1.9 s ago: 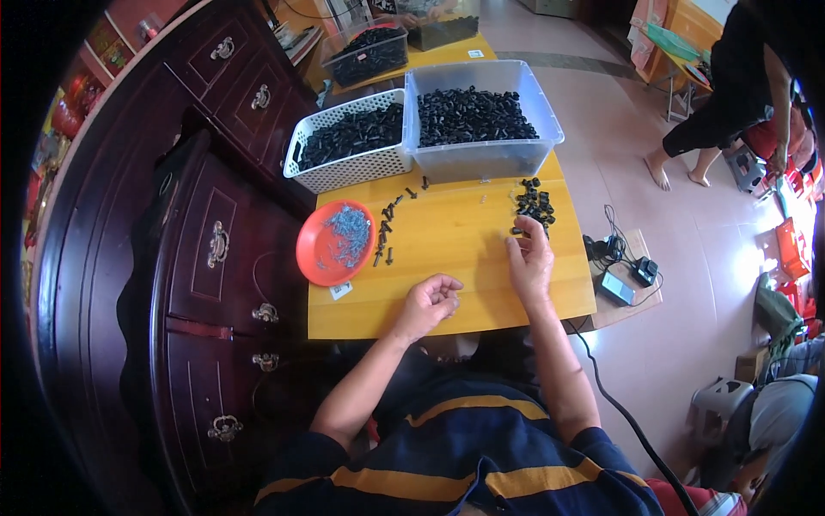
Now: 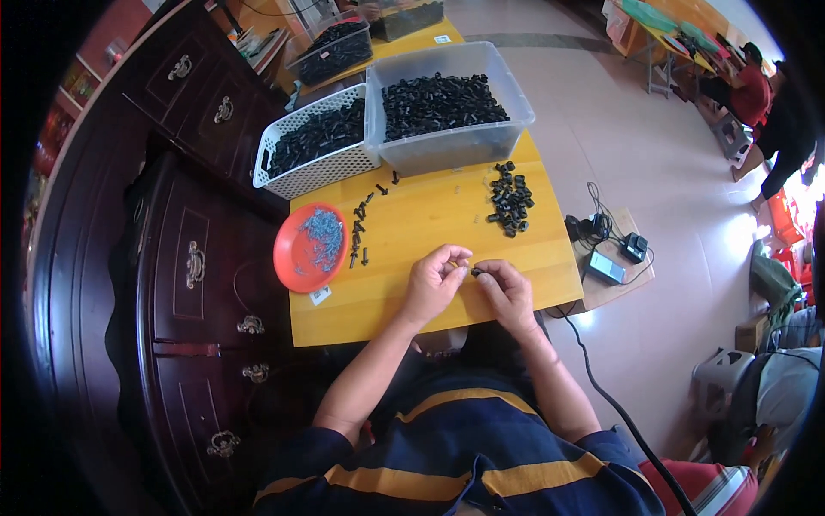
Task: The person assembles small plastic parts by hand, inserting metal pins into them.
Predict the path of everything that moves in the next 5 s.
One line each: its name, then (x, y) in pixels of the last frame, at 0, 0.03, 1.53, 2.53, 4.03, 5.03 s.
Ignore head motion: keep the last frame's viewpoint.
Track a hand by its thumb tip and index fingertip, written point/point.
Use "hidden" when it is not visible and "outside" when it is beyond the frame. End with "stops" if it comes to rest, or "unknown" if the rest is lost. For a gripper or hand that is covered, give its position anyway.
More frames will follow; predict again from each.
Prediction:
small black plastic shell: (476, 272) (476, 273) (479, 279) (504, 264) (459, 280) (450, 287)
small black plastic clip half: (491, 218) (491, 218) (491, 218) (495, 219) (446, 281) (447, 287)
left hand: (464, 269)/(468, 257) (465, 269)/(468, 257) (476, 282)/(478, 265) (499, 238)/(503, 226) (443, 283)/(442, 277) (443, 288)/(444, 285)
right hand: (483, 277)/(482, 269) (483, 277)/(481, 269) (484, 282)/(479, 275) (510, 267)/(502, 261) (466, 280)/(461, 277) (453, 291)/(454, 289)

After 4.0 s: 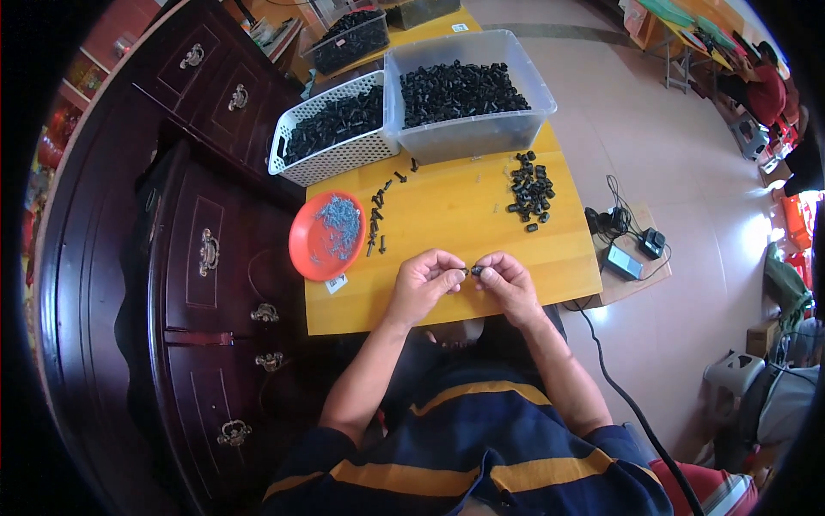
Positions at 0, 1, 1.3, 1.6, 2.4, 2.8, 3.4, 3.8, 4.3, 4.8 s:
small black plastic shell: (477, 271) (468, 277) (471, 267) (477, 261) (460, 260) (424, 260) hidden hidden hidden hidden
small black plastic clip half: (464, 271) (465, 277) (468, 265) (476, 259) (460, 259) (424, 260) hidden hidden hidden hidden
small black plastic shell: (531, 228) (531, 228) (531, 228) (531, 228) (531, 228) (532, 228) (532, 227) (544, 224) (532, 231) (511, 251)
left hand: (461, 273)/(460, 267) (461, 278)/(462, 275) (464, 269)/(467, 262) (474, 280)/(473, 246) (463, 269)/(460, 249) (424, 273)/(431, 258) (438, 232)/(440, 218) (497, 210)/(496, 195) (483, 227)/(484, 228) (494, 249)/(496, 248)
right hand: (485, 270)/(480, 268) (471, 282)/(472, 280) (473, 270)/(471, 268) (483, 264)/(476, 261) (499, 254)/(483, 257) (537, 239)/(537, 228) (530, 236)/(534, 234) (542, 232)/(546, 232) (534, 237)/(535, 228) (516, 253)/(513, 243)

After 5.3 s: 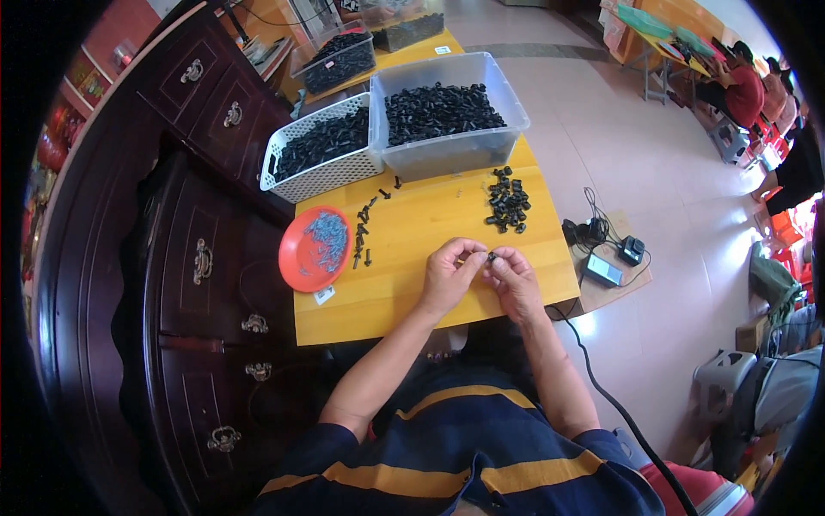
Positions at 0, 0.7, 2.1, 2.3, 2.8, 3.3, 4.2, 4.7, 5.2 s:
small black plastic shell: (491, 257) (498, 261) (473, 271) (472, 271) (472, 272) (464, 274) (466, 270) (478, 261) (475, 265)
small black plastic clip half: (490, 219) (490, 219) (464, 266) (467, 270) (468, 273) (462, 274) (460, 269) (472, 258) (469, 263)
left hand: (481, 256)/(483, 253) (481, 248)/(484, 242) (458, 267)/(464, 260) (461, 272)/(465, 266) (460, 272)/(464, 269) (456, 274)/(457, 272) (456, 272)/(457, 270) (474, 273)/(478, 243) (475, 266)/(481, 249)
right hand: (497, 261)/(496, 253) (503, 264)/(500, 258) (481, 272)/(478, 266) (480, 273)/(477, 268) (475, 275)/(475, 272) (467, 278)/(470, 276) (463, 273)/(464, 271) (477, 262)/(472, 259) (480, 259)/(473, 261)

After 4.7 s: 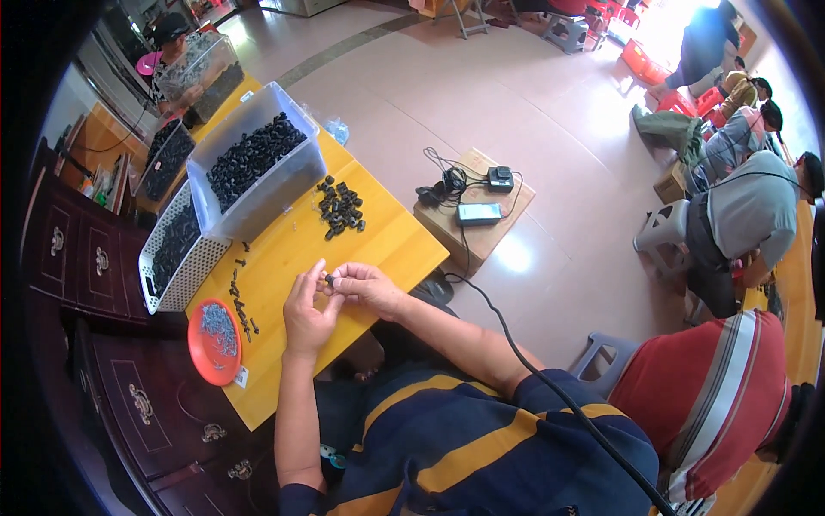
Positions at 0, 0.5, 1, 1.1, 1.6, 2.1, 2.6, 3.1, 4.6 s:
small black plastic shell: (330, 280) (332, 284) (332, 283) (332, 284) (335, 279) (332, 281) (298, 311) hidden hidden
small black plastic clip half: (329, 279) (330, 284) (331, 283) (331, 284) (332, 280) (328, 282) (295, 313) hidden hidden
small black plastic shell: (330, 235) (330, 235) (330, 235) (330, 235) (330, 235) (330, 235) (330, 235) (330, 235) (345, 272)
left hand: (337, 291)/(324, 264) (336, 284)/(331, 267) (337, 284)/(331, 269) (337, 285)/(331, 270) (340, 282)/(332, 270) (341, 285)/(330, 273) (305, 316)/(308, 304) (242, 265)/(241, 256) (322, 229)/(317, 220)
right hand: (336, 279)/(332, 279) (339, 275)/(335, 280) (339, 275)/(334, 279) (338, 276)/(333, 280) (350, 265)/(339, 273) (359, 259)/(343, 275) (359, 259)/(343, 276) (357, 258)/(341, 275) (348, 271)/(347, 266)

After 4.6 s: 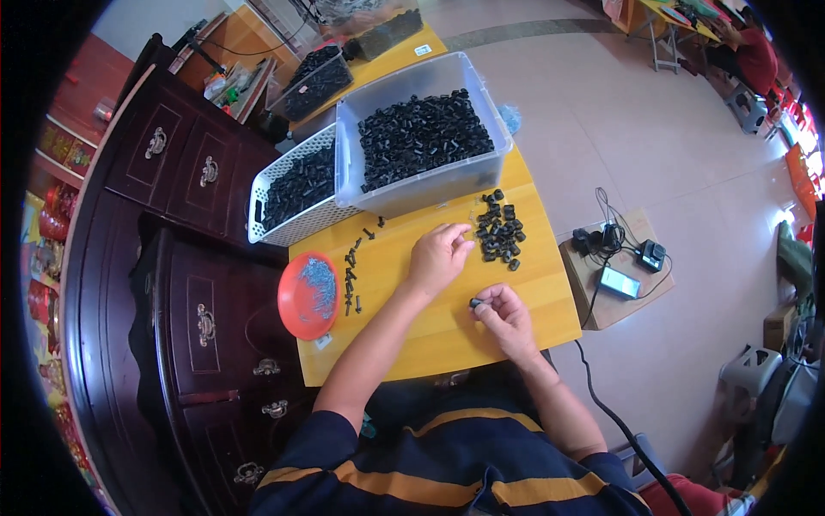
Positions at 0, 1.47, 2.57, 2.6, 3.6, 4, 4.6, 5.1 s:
small black plastic shell: (476, 303) (482, 290) (480, 301) (479, 302) (490, 303) (491, 306) (495, 300) (491, 299)
small black plastic clip half: (513, 264) (513, 264) (513, 264) (513, 264) (513, 264) (506, 267) (488, 292) (472, 314)
left hand: (471, 245)/(468, 232) (460, 295)/(459, 292) (468, 307)/(468, 300) (469, 308)/(469, 299) (496, 271)/(498, 254) (502, 272)/(503, 263) (476, 287)/(473, 287) (473, 317)/(470, 310)
right hand: (480, 305)/(481, 299) (479, 302)/(477, 288) (482, 305)/(481, 299) (482, 306)/(481, 300) (496, 304)/(495, 301) stops

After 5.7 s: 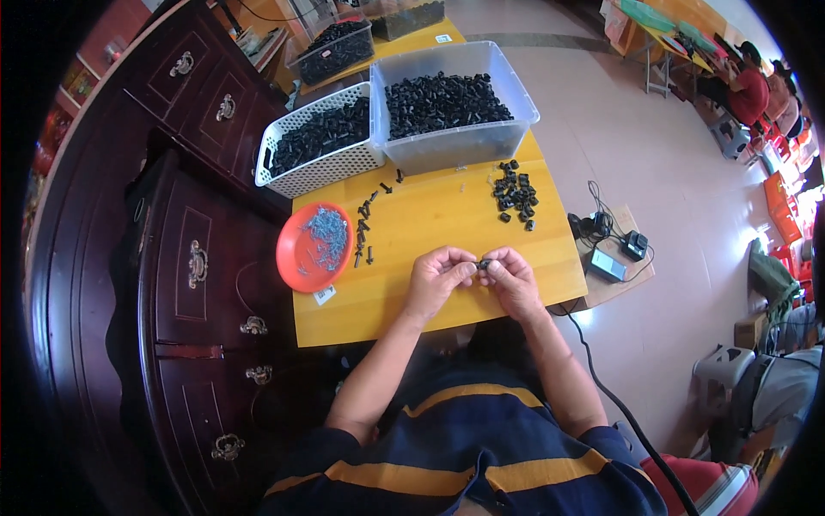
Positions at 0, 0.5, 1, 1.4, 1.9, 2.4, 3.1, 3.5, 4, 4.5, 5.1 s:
small black plastic shell: (485, 264) (482, 266) (476, 268) (479, 264) (482, 254) (470, 257) (335, 164) hidden hidden hidden hidden
small black plastic clip half: (478, 264) (478, 266) (474, 268) (478, 264) (481, 254) (469, 257) (334, 164) hidden hidden hidden hidden
small black plastic piece: (504, 217) (504, 217) (504, 217) (504, 217) (504, 217) (504, 217) (504, 217) (504, 217) (502, 220) (491, 247) (491, 247)
left hand: (472, 266)/(473, 261) (471, 267)/(472, 266) (469, 267)/(468, 266) (474, 268)/(475, 266) (481, 270)/(481, 239) (470, 264)/(469, 245) (342, 173)/(336, 151) (418, 232)/(420, 216) (436, 251)/(439, 244) (466, 255)/(467, 241) (479, 234)/(479, 222)
right hand: (493, 263)/(489, 259) (487, 269)/(486, 265) (479, 272)/(480, 268) (483, 268)/(483, 266) (489, 256)/(481, 253) (495, 250)/(474, 253) (491, 251)/(474, 255) (499, 247)/(494, 242) (508, 231)/(515, 202) (514, 244)/(524, 216) (518, 240)/(534, 214)

